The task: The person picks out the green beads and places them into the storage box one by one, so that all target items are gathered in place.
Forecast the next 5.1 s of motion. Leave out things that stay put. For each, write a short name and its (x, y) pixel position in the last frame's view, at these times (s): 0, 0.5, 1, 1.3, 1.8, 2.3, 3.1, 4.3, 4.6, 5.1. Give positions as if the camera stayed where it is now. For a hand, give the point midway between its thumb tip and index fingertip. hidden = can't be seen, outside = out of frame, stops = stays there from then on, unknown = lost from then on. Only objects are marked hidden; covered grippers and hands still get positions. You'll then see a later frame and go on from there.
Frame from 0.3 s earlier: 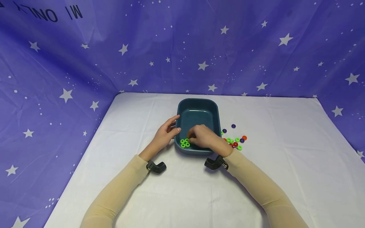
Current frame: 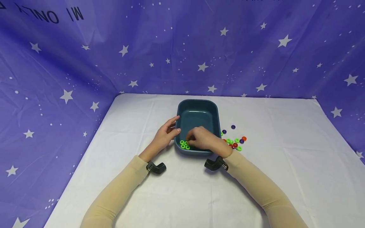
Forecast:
green ring bead: (222, 134) (222, 134) (222, 134) (222, 134) (221, 133) hidden hidden (212, 117) (203, 122) (192, 136)
right hand: (186, 143) (186, 137) (219, 118) (226, 123) (221, 132) (220, 134) (220, 135) (210, 117) (200, 123) (190, 137)

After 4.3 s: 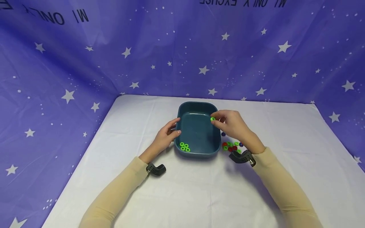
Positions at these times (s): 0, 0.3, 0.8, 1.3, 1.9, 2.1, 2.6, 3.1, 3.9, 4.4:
green ring bead: (213, 119) (203, 124) (193, 138) (193, 143) (193, 145) stops
right hand: (211, 120) (201, 125) (191, 139) (191, 144) (191, 144) (191, 145) (191, 145) (190, 146) (190, 138) (218, 126)

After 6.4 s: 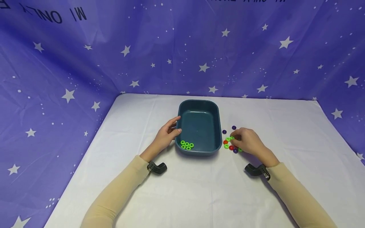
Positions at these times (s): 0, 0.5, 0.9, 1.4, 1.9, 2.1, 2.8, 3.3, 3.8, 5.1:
green ring bead: (232, 138) (231, 132) (219, 126) (196, 129) (189, 135) (190, 136) (190, 139) (189, 141) stops
right hand: (231, 139) (231, 133) (218, 126) (194, 131) (187, 136) (187, 137) (188, 140) (188, 141) (187, 142) (192, 127)

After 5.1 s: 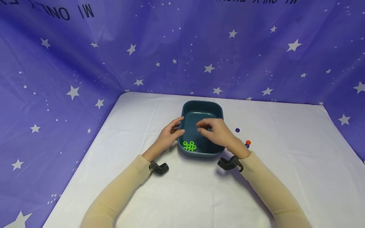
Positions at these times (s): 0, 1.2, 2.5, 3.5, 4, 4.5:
green ring bead: (231, 142) (231, 142) (230, 140) (232, 134) (221, 125) (203, 129)
right hand: (196, 129) (232, 132) (230, 142) (233, 135) (221, 126) (202, 131)

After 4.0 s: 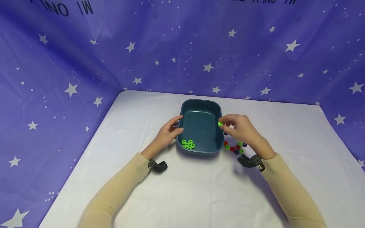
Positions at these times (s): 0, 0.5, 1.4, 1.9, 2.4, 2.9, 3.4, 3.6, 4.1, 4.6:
green ring bead: (220, 124) (202, 128) (198, 134) (196, 138) stops
right hand: (220, 125) (200, 129) (196, 135) (196, 136) (196, 136) (201, 130) (232, 131) (239, 134) (240, 140) (238, 143)

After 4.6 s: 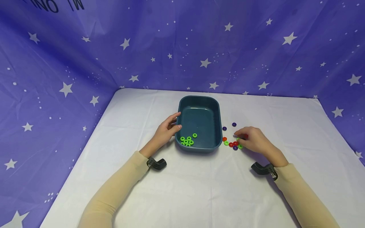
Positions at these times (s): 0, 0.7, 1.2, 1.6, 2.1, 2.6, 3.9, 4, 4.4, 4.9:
green ring bead: (238, 139) (239, 138) (238, 137) (238, 137) (239, 133) (220, 124) (192, 133) (192, 133) (192, 135) (193, 137)
right hand: (237, 138) (239, 139) (238, 138) (238, 138) (239, 134) (219, 124) (190, 133) (191, 135) (191, 137) (191, 138)

